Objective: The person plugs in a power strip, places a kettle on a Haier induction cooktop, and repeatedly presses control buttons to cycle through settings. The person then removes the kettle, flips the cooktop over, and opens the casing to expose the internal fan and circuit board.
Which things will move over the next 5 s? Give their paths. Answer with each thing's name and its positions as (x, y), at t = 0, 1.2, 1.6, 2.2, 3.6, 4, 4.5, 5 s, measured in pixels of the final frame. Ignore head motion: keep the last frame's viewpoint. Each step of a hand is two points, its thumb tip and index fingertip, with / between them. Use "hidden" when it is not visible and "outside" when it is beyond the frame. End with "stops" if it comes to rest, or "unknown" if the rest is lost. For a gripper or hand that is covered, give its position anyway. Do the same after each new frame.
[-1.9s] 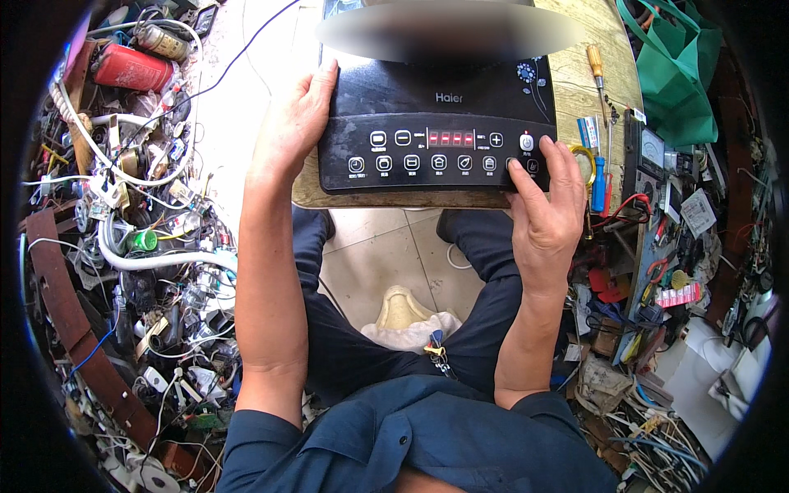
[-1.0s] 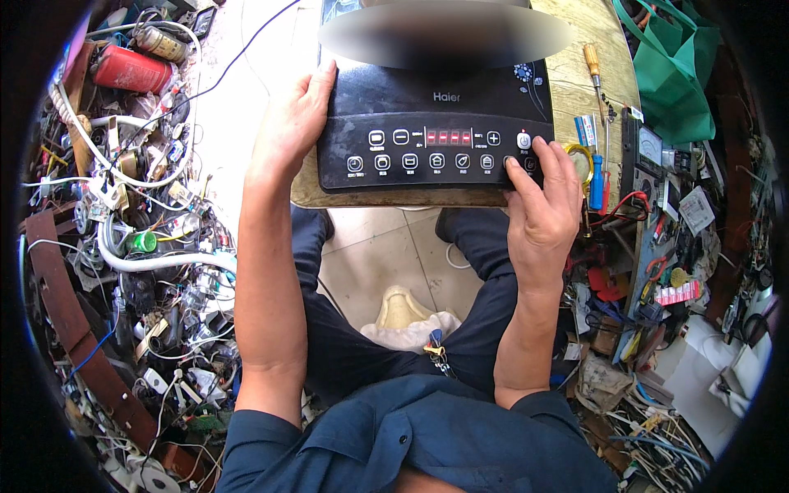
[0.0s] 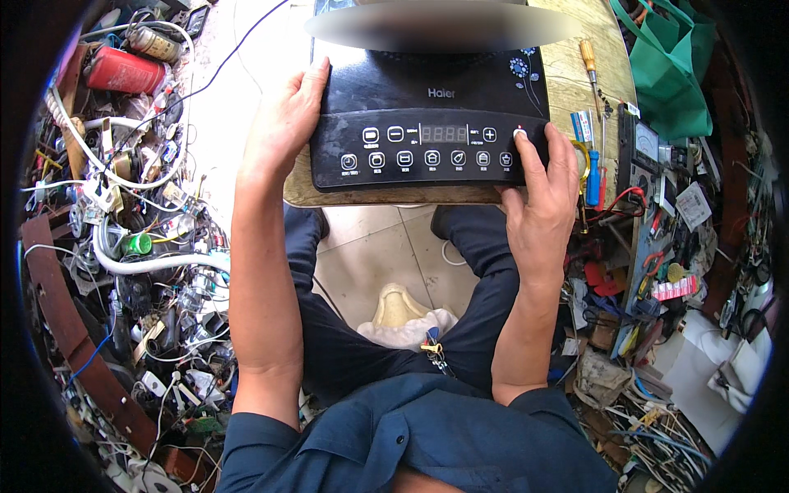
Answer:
right hand: (521, 191)/(523, 135) (513, 185)/(510, 159) (513, 190)/(517, 158) (513, 190)/(520, 156) (512, 190)/(522, 134) (512, 190)/(522, 134) (492, 189)/(487, 159) (490, 193)/(497, 156)

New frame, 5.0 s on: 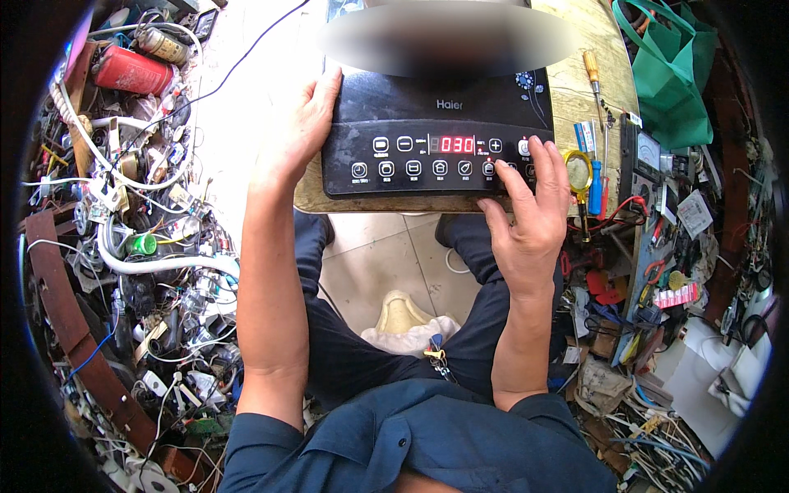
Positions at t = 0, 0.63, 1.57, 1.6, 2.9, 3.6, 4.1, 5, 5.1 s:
metal kettle: hidden hidden (449, 15) (449, 15) (454, 5) outside outside outside outside
left hand: (329, 74)/(328, 89) (331, 72)/(328, 86) (323, 80)/(325, 93) (328, 79)/(330, 94) (307, 103)/(307, 116) (302, 100)/(298, 110) (309, 99)/(303, 109) (323, 93)/(323, 96) (327, 91)/(327, 93)
right hand: (495, 202)/(502, 166) (496, 202)/(508, 166) (515, 201)/(525, 151) (514, 200)/(526, 152) outside unknown

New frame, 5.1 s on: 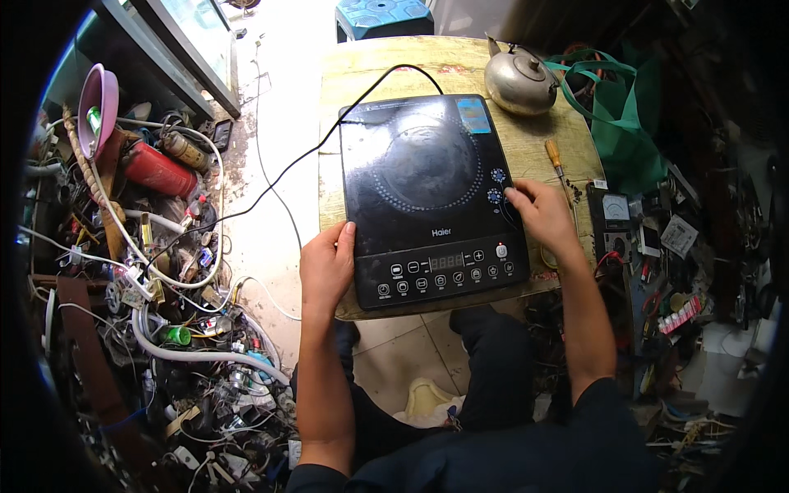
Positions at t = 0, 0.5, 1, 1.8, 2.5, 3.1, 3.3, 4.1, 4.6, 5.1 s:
black Haier cooktop top panel: (433, 196) (433, 196) (433, 196) (436, 189) (448, 179) (444, 175) (449, 175) (448, 175) (461, 180) (443, 181)
metal kettle: (520, 81) (520, 81) (520, 81) (520, 81) (520, 81) (520, 81) (520, 81) (520, 81) (520, 81) (500, 91)
left hand: (350, 225)/(349, 224) (357, 221)/(355, 223) (363, 226)/(359, 232) (362, 220)/(359, 229) (364, 215)/(363, 230) (362, 208)/(360, 220) (367, 211)/(363, 212) (370, 216)/(366, 195) (397, 240)/(380, 209) (398, 239)/(379, 209)
right hand: (510, 190)/(512, 187) (463, 176)/(484, 143) (396, 174)/(411, 126) (514, 205)/(507, 202) (533, 196)/(528, 187) (532, 197)/(518, 174) (534, 201)/(517, 178) (531, 203)/(514, 188) (527, 199)/(516, 203) (441, 76)/(444, 57)

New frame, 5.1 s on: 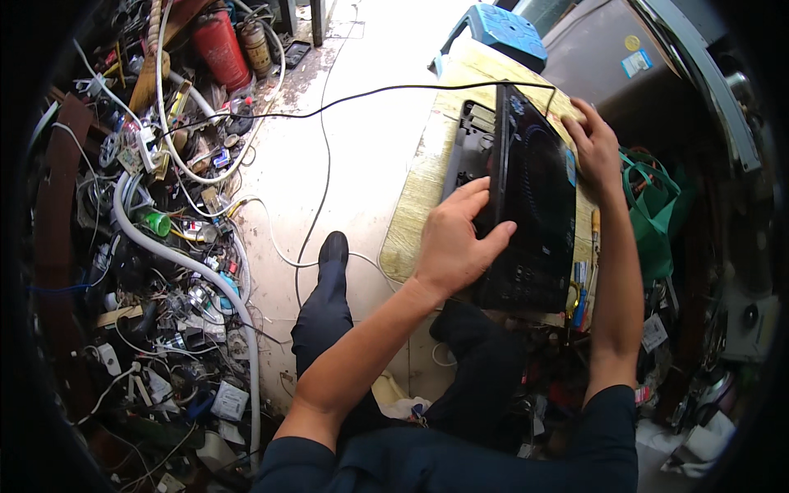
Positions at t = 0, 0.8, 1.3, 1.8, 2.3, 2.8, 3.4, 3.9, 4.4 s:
black Haier cooktop top panel: (533, 200) (536, 199) (509, 192) (498, 187) (463, 177) (459, 177) (460, 180) stops
left hand: (509, 227)/(500, 195) (510, 222)/(500, 195) (472, 200)/(466, 175) (446, 190)/(445, 171) (376, 167)/(383, 160) (368, 171)/(377, 168) (379, 168)/(388, 178) (387, 162)/(390, 175) (392, 167)/(399, 179)
right hand: (567, 121)/(572, 108) (603, 213)/(600, 208) (564, 255)/(553, 255) (570, 246)/(560, 241) (545, 236)/(542, 239) (547, 237)/(545, 231) stops

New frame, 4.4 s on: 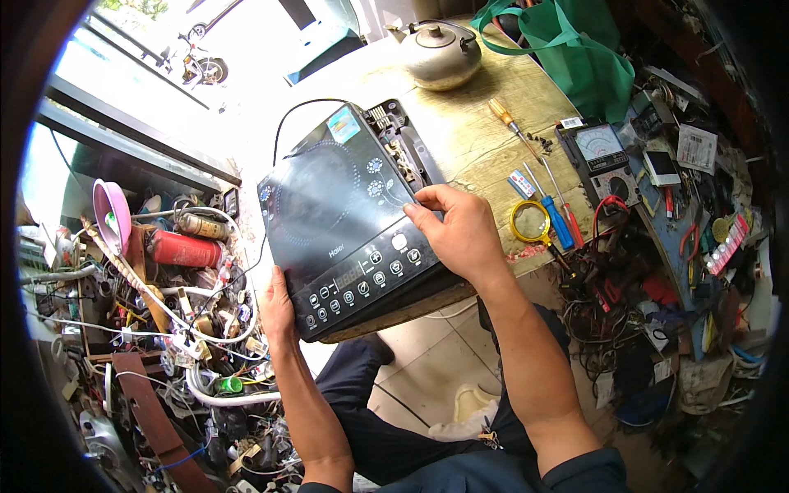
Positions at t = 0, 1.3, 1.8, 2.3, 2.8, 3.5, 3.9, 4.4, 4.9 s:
black Haier cooktop top panel: (341, 222) (335, 219) (327, 234) (321, 236) stops
cooktop base with coil and fan: (409, 163) (411, 185) (398, 197) (391, 194) stops
metal kettle: (441, 55) (441, 55) (441, 55) (444, 55) (449, 58) (454, 43) stops
wooden-handled screwdriver: (507, 118) (507, 118) (507, 118) (507, 118) (507, 118) (507, 118) (507, 118) (506, 116) (528, 100)
left hand: (274, 266)/(295, 263) (283, 271)/(299, 266) (277, 286)/(292, 280) (272, 286)/(294, 286) (262, 290)/(280, 304) (253, 286)/(274, 291) (248, 290)/(268, 293) (247, 289)/(257, 290) (240, 285)/(251, 288)
right hand: (409, 207)/(418, 201) (433, 181)/(428, 177) (415, 190)/(415, 189) (480, 55)/(487, 64) (482, 25)/(486, 25) outside/(463, 0) outside (520, 129)/(518, 116) (535, 115)/(532, 103)

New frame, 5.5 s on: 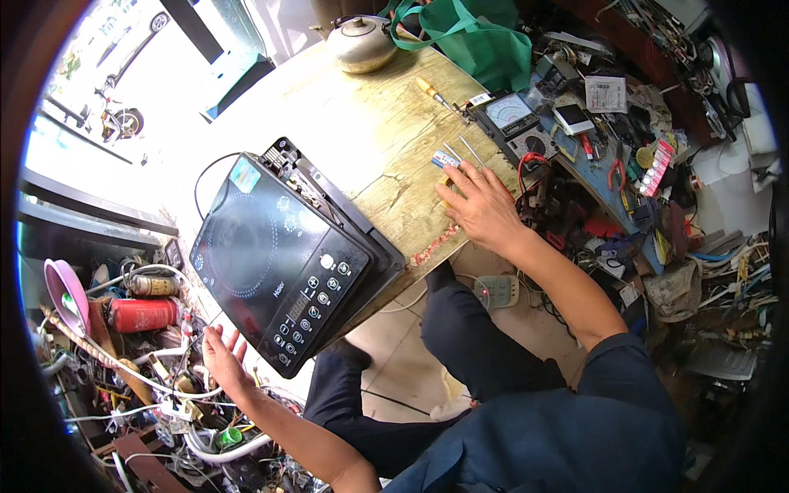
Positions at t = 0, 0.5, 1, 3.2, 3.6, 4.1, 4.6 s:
black Haier cooktop top panel: (271, 261) (271, 261) (271, 261) (252, 257) (249, 220) (312, 164) (279, 208)
yellow magnifying glass: (451, 185) (463, 168) (471, 168) stops
blue-handled screwdriver: (471, 176) (482, 174) (493, 171) stops
thin red-handled screwdriver: (486, 173) (498, 175) (510, 178) stops
small blue and white packet: (444, 160) (465, 134) (466, 136) hidden hidden hidden hidden
left hand: (205, 327)/(213, 326) (206, 329)/(214, 326) (226, 324)/(237, 321) (197, 294)/(209, 298) (189, 207)/(209, 234) (230, 97)/(246, 90) (204, 185)/(217, 209)
right hand: (450, 212)/(443, 185) (461, 176)/(461, 150) (416, 177)/(412, 160) (323, 319)/(308, 248) (307, 295)/(289, 248) (333, 223)/(339, 193) (309, 273)/(295, 242)

